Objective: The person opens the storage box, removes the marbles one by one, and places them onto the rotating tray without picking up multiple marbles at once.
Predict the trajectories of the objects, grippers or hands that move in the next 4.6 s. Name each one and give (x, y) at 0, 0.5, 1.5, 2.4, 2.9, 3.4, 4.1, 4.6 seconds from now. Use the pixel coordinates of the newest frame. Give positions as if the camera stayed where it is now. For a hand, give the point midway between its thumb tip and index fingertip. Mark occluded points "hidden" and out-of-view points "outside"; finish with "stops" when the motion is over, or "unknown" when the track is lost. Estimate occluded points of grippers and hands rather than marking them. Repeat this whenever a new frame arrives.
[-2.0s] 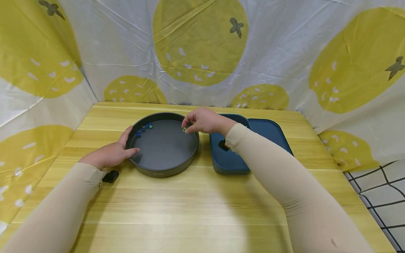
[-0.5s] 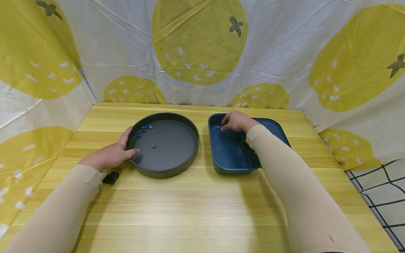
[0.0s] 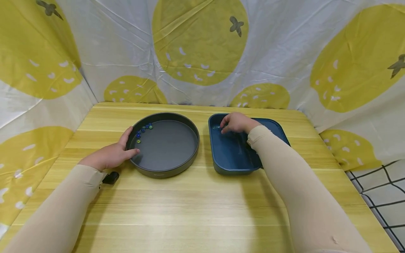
yellow-green glass marble: hidden hidden hidden (213, 137) (214, 138) (214, 134) (203, 124) (191, 128)
right hand: (225, 131) (219, 140) (218, 134) (218, 139) (218, 140) (218, 134) (206, 126) (195, 129)

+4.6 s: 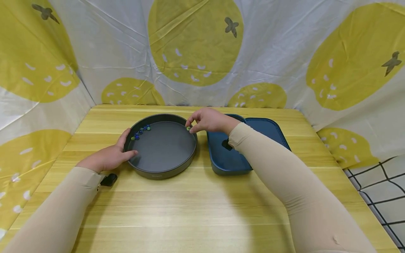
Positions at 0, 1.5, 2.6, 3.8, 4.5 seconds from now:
yellow-green glass marble: (189, 129) (138, 135) stops
right hand: (192, 130) (228, 134) (219, 131) (214, 136) (214, 137)

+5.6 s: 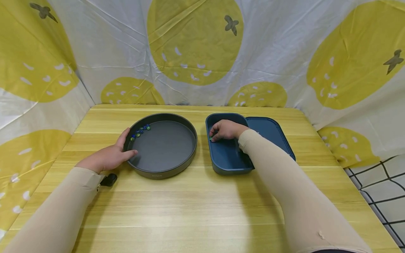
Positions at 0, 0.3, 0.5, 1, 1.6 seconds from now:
green glass marble: (211, 139) (211, 137) (212, 129) (193, 123) (174, 149)
right hand: (215, 140) (216, 137) (216, 130) (197, 125) (180, 132)

